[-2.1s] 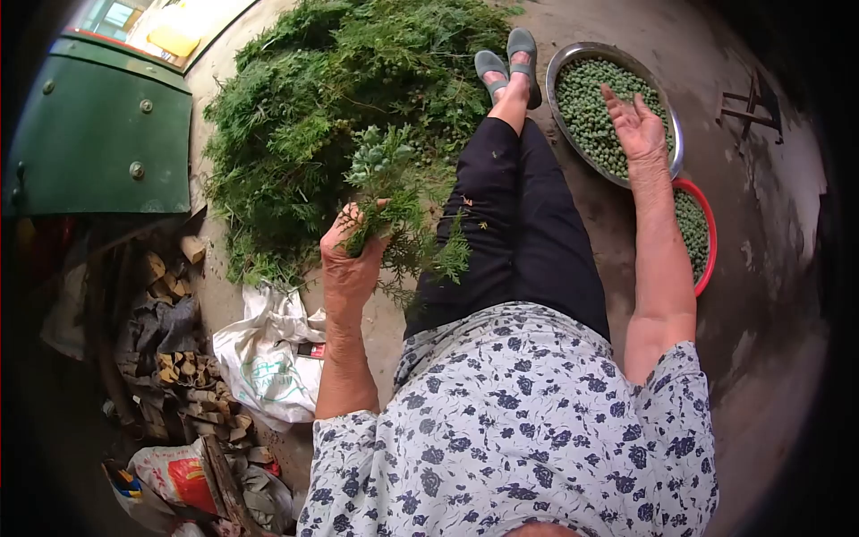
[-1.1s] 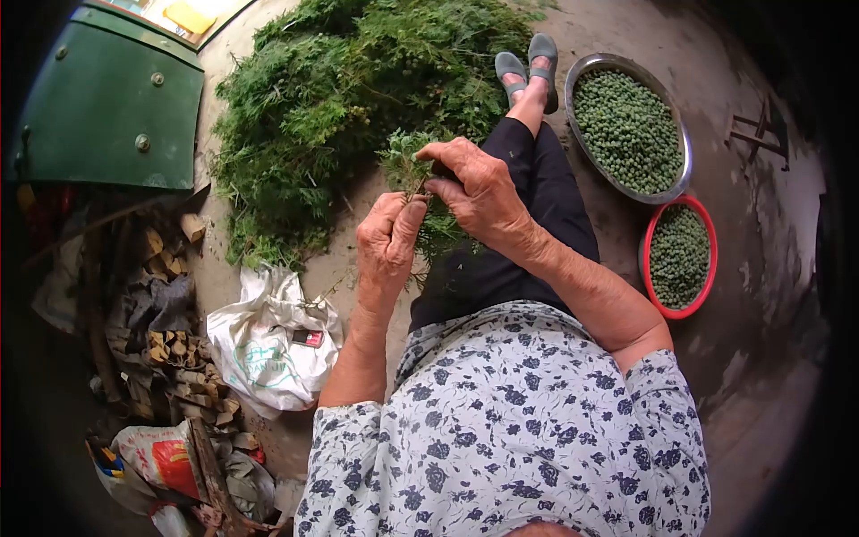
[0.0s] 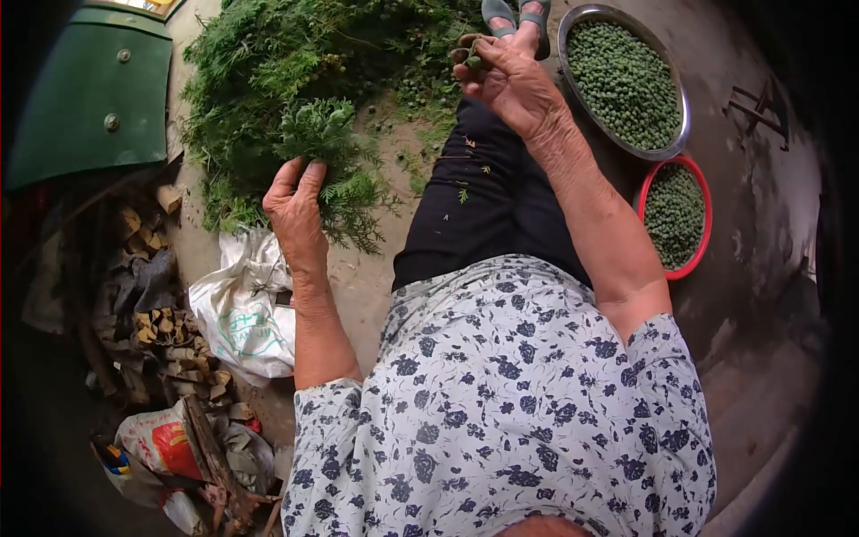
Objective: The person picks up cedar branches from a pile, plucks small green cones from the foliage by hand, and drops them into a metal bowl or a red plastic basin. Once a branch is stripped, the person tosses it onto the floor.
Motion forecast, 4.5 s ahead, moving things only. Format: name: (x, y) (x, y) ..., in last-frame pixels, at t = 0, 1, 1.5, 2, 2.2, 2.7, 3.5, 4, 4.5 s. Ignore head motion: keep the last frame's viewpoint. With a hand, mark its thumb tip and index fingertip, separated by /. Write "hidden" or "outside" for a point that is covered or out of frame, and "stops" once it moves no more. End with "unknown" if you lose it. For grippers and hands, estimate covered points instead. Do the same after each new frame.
green cedar branch: (336, 164) (361, 184) (314, 205) (350, 191) (355, 191) (339, 197) (250, 235) (276, 239) (301, 217)
handful of small green cones: (472, 59) (389, 144) (417, 102) (426, 102) (429, 102) (435, 102) (525, 77) hidden hidden
left hand: (318, 161)/(314, 154) (341, 168)/(343, 179) (300, 182)/(305, 183) (335, 178)/(332, 194) (345, 179)/(342, 190) (319, 186)/(315, 196) (210, 225)/(212, 213) (250, 225)/(258, 228) (278, 199)/(284, 208)
right hand: (480, 41)/(466, 46) (374, 119)/(376, 130) (414, 83)/(401, 105) (353, 135)/(361, 128) (366, 133)/(373, 132) (418, 68)/(414, 75) (522, 48)/(509, 49) (425, 205)/(421, 208) (418, 226)/(411, 225)

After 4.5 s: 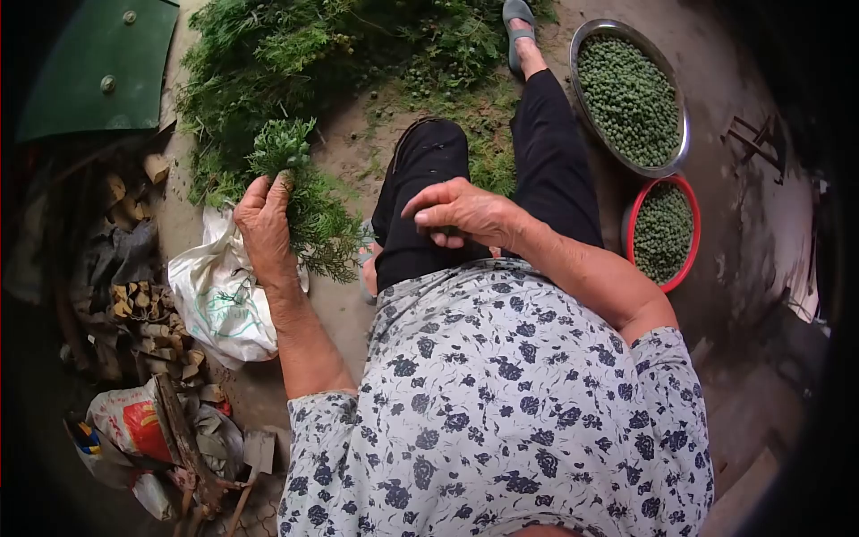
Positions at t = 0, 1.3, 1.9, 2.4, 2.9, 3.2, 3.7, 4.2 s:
green cedar branch: (303, 195) (275, 228) (225, 172) (217, 116) (303, 13) (283, 37) (269, 91) (252, 112)
handful of small green cones: hidden (450, 89) (563, 91) (579, 81) (504, 109) hidden hidden hidden
left hand: (281, 172)/(286, 183) (250, 220)/(251, 213) (191, 161)/(188, 157) (169, 103)/(165, 98) outside (260, 24)/(248, 18) (253, 77)/(249, 60) (237, 105)/(234, 93)
right hand: (425, 216)/(416, 214) (447, 76)/(438, 75) (559, 71)/(555, 69) (583, 51)/(564, 55) (490, 84)/(488, 88) (479, 136)/(480, 136) (466, 165)/(465, 157) (467, 149)/(469, 145)

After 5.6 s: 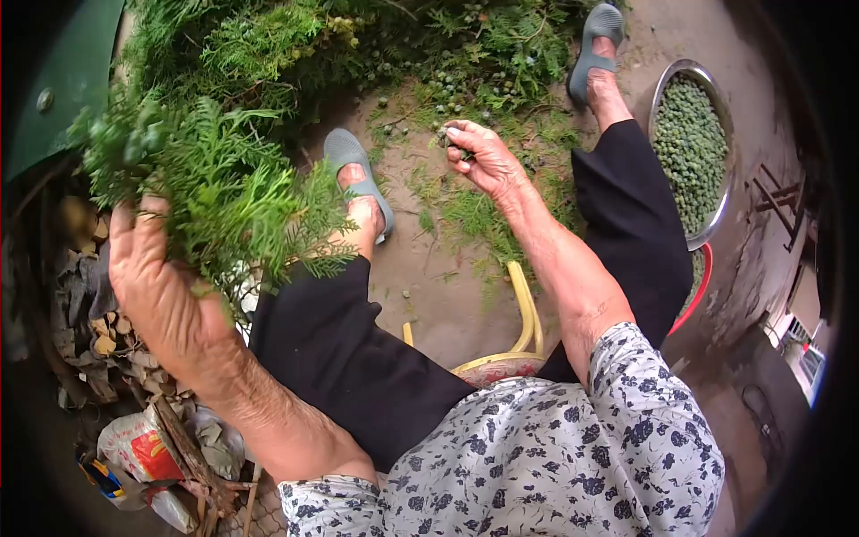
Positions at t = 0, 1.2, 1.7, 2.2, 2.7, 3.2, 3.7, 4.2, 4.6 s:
green cedar branch: (208, 181) (444, 161) (589, 108) (624, 124) (616, 118) (623, 119) (574, 102) (579, 92) (576, 89)
handful of small green cones: (456, 145) (607, 80) (661, 73) hidden hidden hidden hidden hidden hidden
handful of small green cones: hidden hidden hidden hidden hidden hidden (607, 69) (607, 70) (662, 41)
left hand: (162, 203)/(137, 171) (468, 108)/(452, 118) (588, 117)/(580, 98) (628, 99)/(613, 80) (608, 105)/(611, 80) (623, 116)/(621, 96) (593, 77)/(580, 56) (580, 70)/(566, 57) (575, 67)/(559, 56)
right hand: (451, 131)/(447, 127) (607, 80)/(586, 33) (681, 68)/(668, 47) (759, 169)/(742, 147) (754, 175)/(745, 163) (673, 100)/(667, 72) (614, 84)/(614, 57) (610, 87)/(617, 67) (656, 53)/(654, 38)

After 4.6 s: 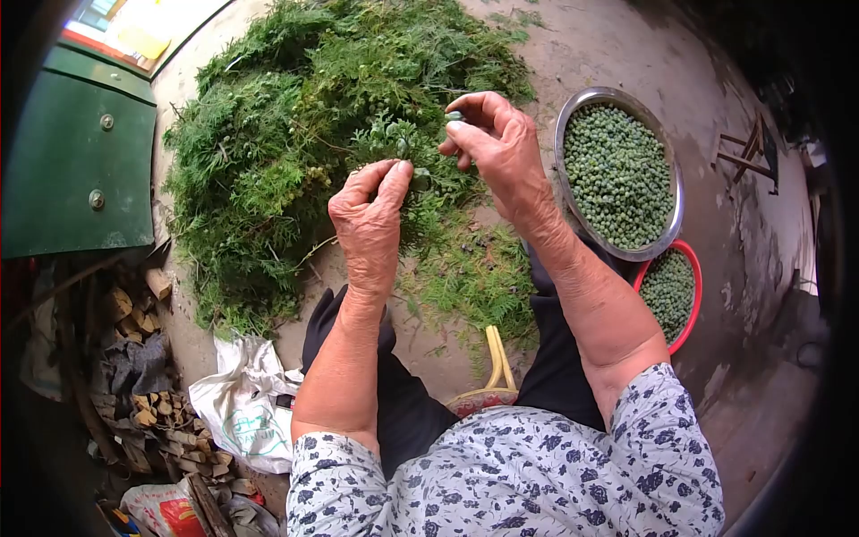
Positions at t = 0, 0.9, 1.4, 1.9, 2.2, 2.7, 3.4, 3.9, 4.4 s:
green cedar branch: (413, 181) (417, 187) (417, 194) (413, 193) (403, 185) (415, 191) (405, 188) (416, 198) (432, 206)
handful of small green cones: (454, 117) (459, 107) (466, 117) (474, 127) (480, 134) (472, 141) (459, 152) hidden hidden
left hand: (403, 170)/(399, 167) (405, 167)/(403, 162) (403, 162)/(406, 167) (404, 175)/(403, 172) (386, 168)/(383, 161) (408, 174)/(404, 166) (378, 163)/(376, 157) (412, 179)/(407, 170) (436, 182)/(428, 181)
right hand: (448, 129)/(452, 117) (460, 114)/(460, 105) (420, 183)/(423, 158) (426, 173)/(427, 155) (482, 102)/(474, 101) (424, 167)/(422, 144) (454, 123)/(445, 116) (417, 172)/(419, 153) (442, 179)/(440, 161)

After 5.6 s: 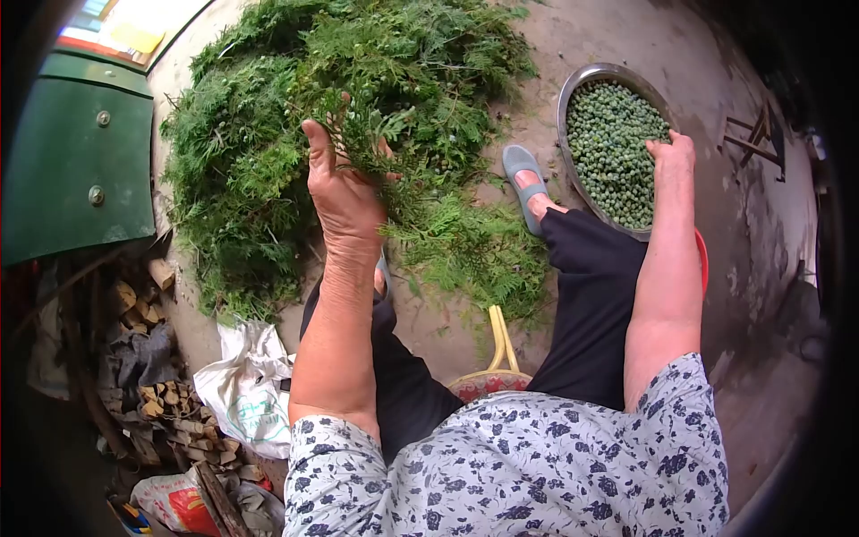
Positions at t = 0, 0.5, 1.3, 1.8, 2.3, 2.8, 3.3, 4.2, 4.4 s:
green cedar branch: (383, 168) (435, 149) (434, 156) (436, 155) (437, 155) (443, 165) (435, 164) (435, 177) (423, 177)
handful of small green cones: hidden hidden hidden (465, 116) (451, 115) (442, 125) (491, 92) (456, 145) (494, 108)
left hand: (321, 128)/(350, 106) (414, 156)/(401, 96) (425, 147)/(429, 140) (417, 148)/(413, 145) (423, 150)/(423, 141) (439, 150)/(435, 148) (425, 156)/(421, 152) (448, 167)/(442, 158) (441, 169)/(435, 164)
right hand: (657, 126)/(666, 126) (472, 131)/(456, 114) (456, 155)/(439, 128) (463, 130)/(458, 118) (449, 121)/(439, 127) (453, 128)/(454, 127) (490, 87)/(480, 73) (458, 113)/(460, 135) (499, 77)/(484, 90)

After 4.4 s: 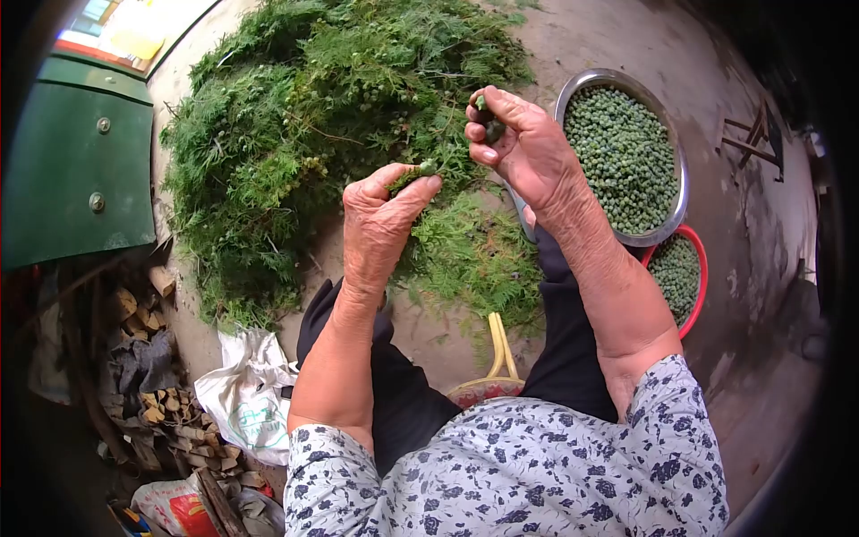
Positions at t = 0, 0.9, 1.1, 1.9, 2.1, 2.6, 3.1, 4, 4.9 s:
green cedar branch: (419, 191) (438, 197) (365, 192) (366, 201) (394, 209) (421, 245) (519, 267) (490, 300) (499, 311)
handful of small green cones: (489, 121) (471, 166) (586, 110) hidden hidden hidden hidden hidden hidden
left hand: (436, 184)/(430, 178) (447, 178)/(441, 172) (332, 168)/(364, 129) (301, 149)/(348, 138) (343, 144)/(399, 158) (408, 165)/(427, 156) (543, 315)/(529, 281) (491, 319)/(491, 316) (515, 337)/(518, 318)
right hand: (494, 90)/(478, 103) (466, 131)/(460, 139) (587, 93)/(582, 92) (527, 150)/(505, 101) (462, 257)/(434, 152) (459, 289)/(459, 262) (541, 285)/(559, 276) (508, 342)/(520, 329) (515, 339)/(531, 304)

